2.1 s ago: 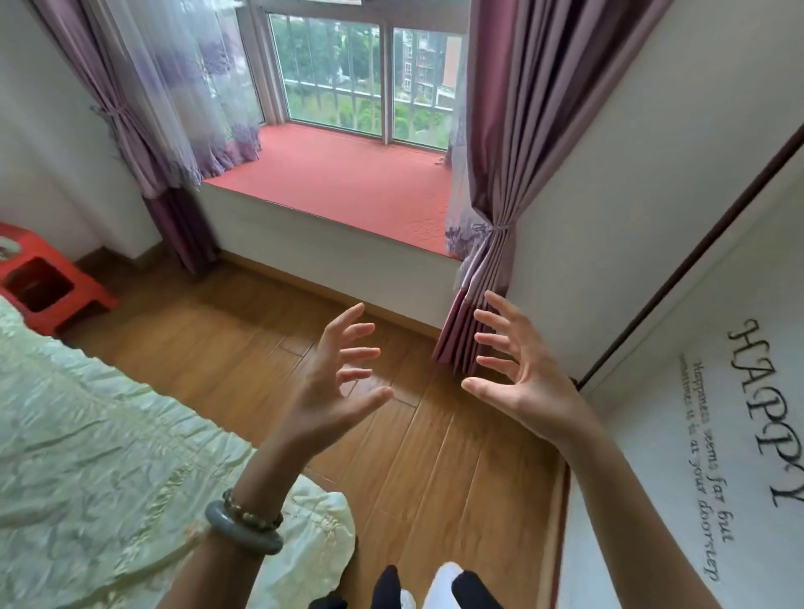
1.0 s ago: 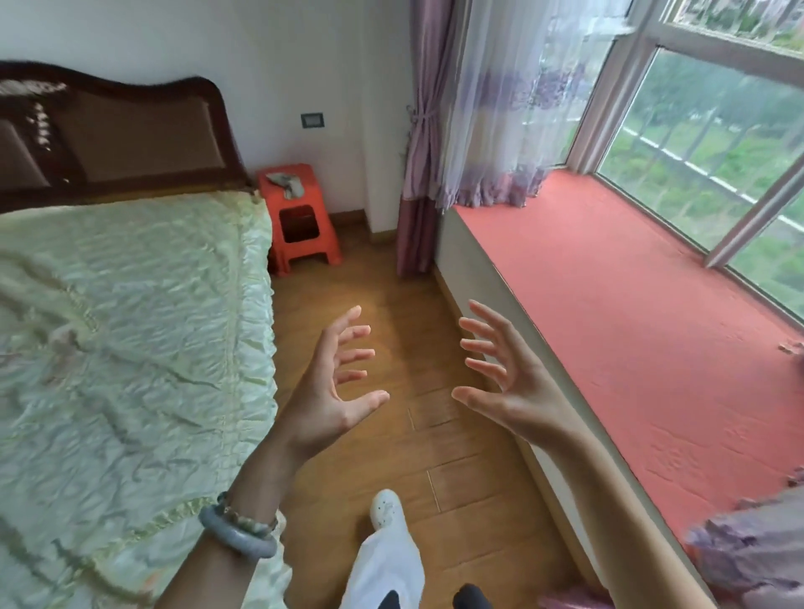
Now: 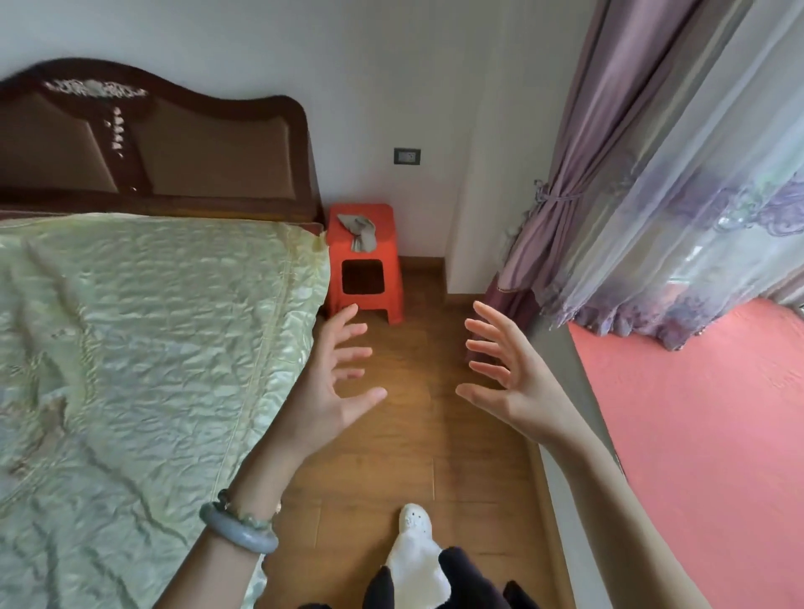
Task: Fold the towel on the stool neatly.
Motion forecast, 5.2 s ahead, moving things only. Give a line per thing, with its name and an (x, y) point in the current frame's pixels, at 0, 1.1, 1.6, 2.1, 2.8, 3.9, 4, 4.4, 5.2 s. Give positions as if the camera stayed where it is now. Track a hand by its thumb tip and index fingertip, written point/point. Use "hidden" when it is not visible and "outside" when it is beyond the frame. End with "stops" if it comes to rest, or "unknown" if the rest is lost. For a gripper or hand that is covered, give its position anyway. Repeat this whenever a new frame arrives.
patterned beige and red towel: (359, 231) (359, 231) (359, 231) (359, 231) (359, 231) (360, 180) (361, 168) (356, 133) (362, 79)
left hand: (389, 392)/(359, 306) (341, 142)/(332, 118) (342, 147)/(339, 128) (349, 167)/(350, 162) (357, 213)/(357, 211) (355, 150)/(357, 146) (353, 135)/(355, 128) (338, 101)/(339, 92) (325, 61)/(327, 48)
right hand: (457, 392)/(471, 305) (375, 145)/(378, 109) (375, 137)/(377, 118) (382, 170)/(382, 164) (383, 215)/(384, 212) (365, 191)/(365, 194) (369, 181)/(368, 183) (392, 147)/(392, 149) (404, 67)/(399, 63)

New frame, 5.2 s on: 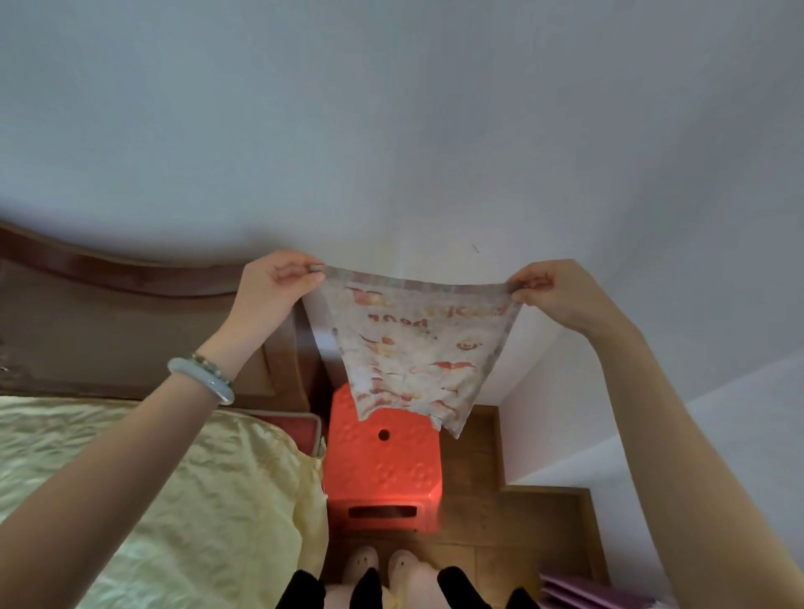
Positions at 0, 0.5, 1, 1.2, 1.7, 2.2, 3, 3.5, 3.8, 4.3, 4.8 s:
patterned beige and red towel: (412, 345) (396, 316) (385, 385) (386, 415) (388, 446) (388, 438) stops
left hand: (320, 278)/(324, 266) (317, 270)/(317, 257) (311, 387)/(317, 377) (312, 442)/(314, 430) (314, 505)/(319, 494) (332, 447)/(335, 435) (342, 399)/(341, 399) (347, 432)/(346, 422) (357, 487)/(349, 479) (338, 509)/(342, 495) (333, 486)/(330, 494)
right hand: (518, 298)/(504, 289) (489, 281)/(475, 278) (469, 386)/(460, 387) (465, 432)/(461, 434) (462, 501)/(456, 500) (445, 429)/(440, 430) (432, 393)/(428, 391) (433, 412)/(435, 402) (431, 479)/(430, 464) (451, 500)/(440, 479) (450, 491)/(443, 480)

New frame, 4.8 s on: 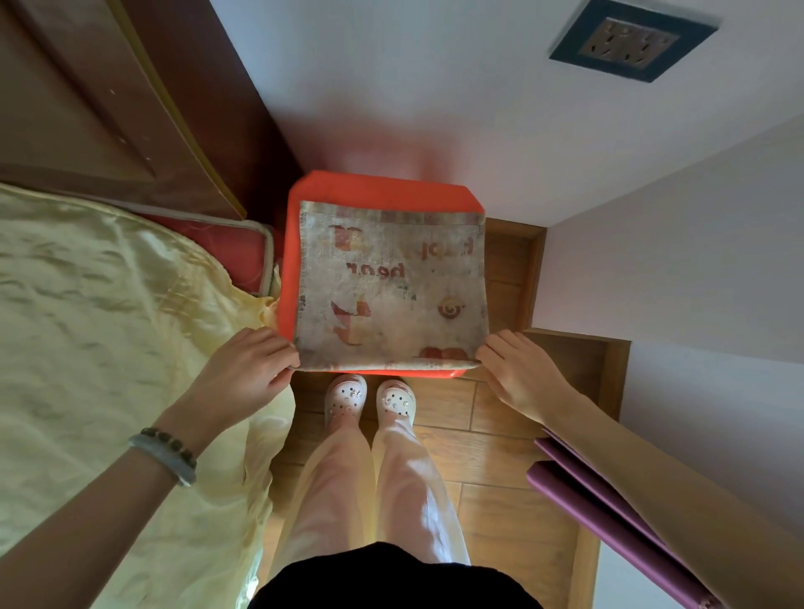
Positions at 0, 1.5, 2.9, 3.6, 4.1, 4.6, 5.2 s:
patterned beige and red towel: (391, 289) (382, 303) (358, 290) (360, 294) (362, 292) (360, 294) (354, 261)
left hand: (288, 366)/(285, 374) (318, 287)/(303, 260) (282, 265)/(281, 241) (326, 305)/(324, 311) (308, 231)/(300, 236) (318, 243)/(316, 227) (296, 197)/(301, 174)
right hand: (488, 380)/(481, 363) (476, 279)/(480, 261) (387, 344)/(381, 332) (401, 285)/(397, 285) (369, 212)/(375, 196) (361, 205)/(340, 199) (382, 192)/(381, 185)

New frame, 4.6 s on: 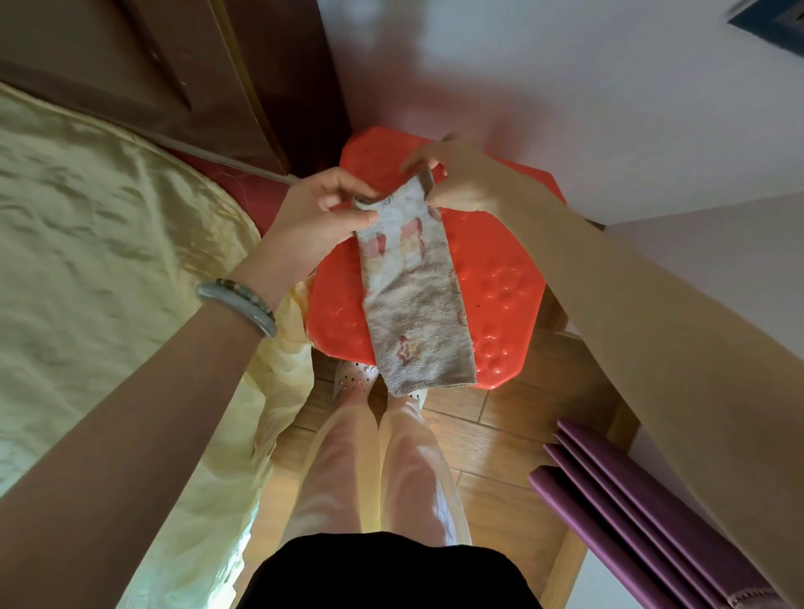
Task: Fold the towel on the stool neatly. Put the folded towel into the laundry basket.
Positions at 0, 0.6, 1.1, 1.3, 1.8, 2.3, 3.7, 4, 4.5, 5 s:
patterned beige and red towel: (412, 286) (413, 247) (416, 296) (417, 302) (420, 290) (419, 289) (417, 296) (415, 294) (422, 306) (512, 365)
left hand: (376, 221)/(377, 200) (359, 160)/(369, 132) (368, 346)/(386, 340) (368, 362)/(390, 353) (359, 249)/(372, 235) (363, 294)/(380, 288) (393, 316)/(355, 248) (395, 304)/(361, 282) (410, 317)/(411, 293) (488, 394)/(500, 312)
right hand: (428, 178)/(403, 167) (462, 169)/(459, 158) (478, 322)/(456, 319) (475, 329)/(458, 325) (481, 246)/(465, 234) (478, 284)/(458, 279) (444, 290)/(461, 252) (445, 284)/(461, 263) (450, 303)/(447, 285) (576, 395)/(508, 335)

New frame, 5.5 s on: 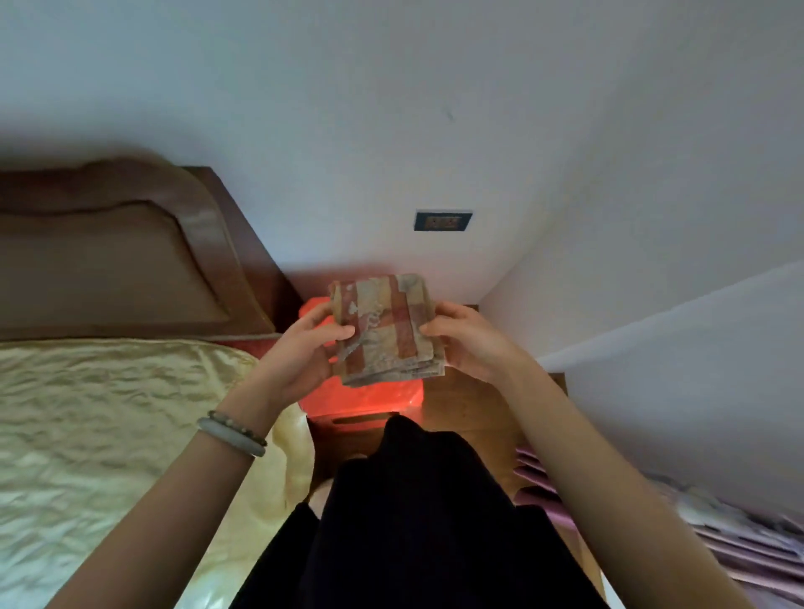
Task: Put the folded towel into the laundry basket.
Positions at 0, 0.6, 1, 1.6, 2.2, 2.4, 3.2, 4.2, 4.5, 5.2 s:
patterned beige and red towel: (386, 329) (504, 426) outside hidden hidden hidden hidden hidden hidden hidden
left hand: (358, 334)/(360, 307) (457, 405)/(503, 364) outside unknown
right hand: (417, 335)/(405, 316) (530, 462)/(532, 441) outside unknown

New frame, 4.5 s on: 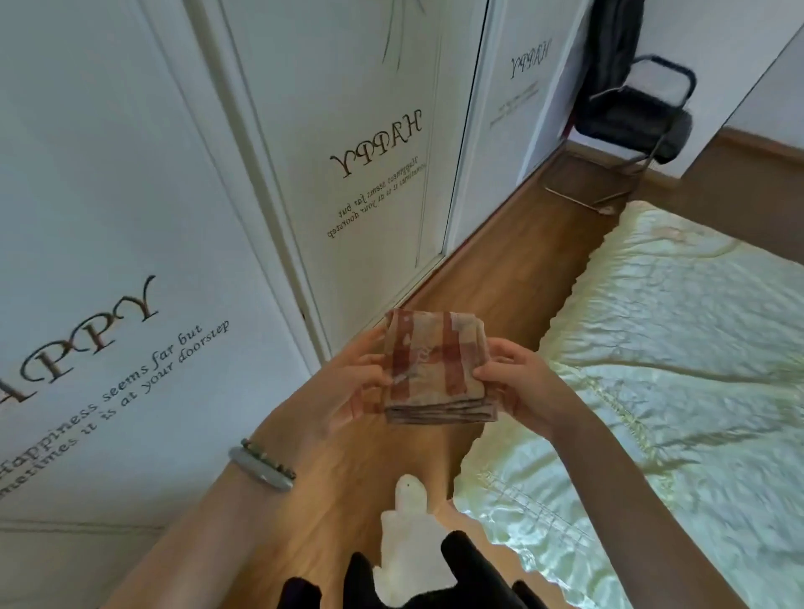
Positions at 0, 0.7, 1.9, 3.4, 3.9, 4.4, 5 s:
patterned beige and red towel: (437, 365) (524, 183) (624, 72) (754, 38) outside outside outside
left hand: (399, 384)/(411, 330) (494, 186)/(507, 161) (605, 71)/(616, 67) (740, 32)/(757, 29) outside outside outside
right hand: (471, 376)/(460, 355) (548, 189)/(541, 178) (638, 76)/(637, 68) (761, 42)/(766, 45) outside outside outside

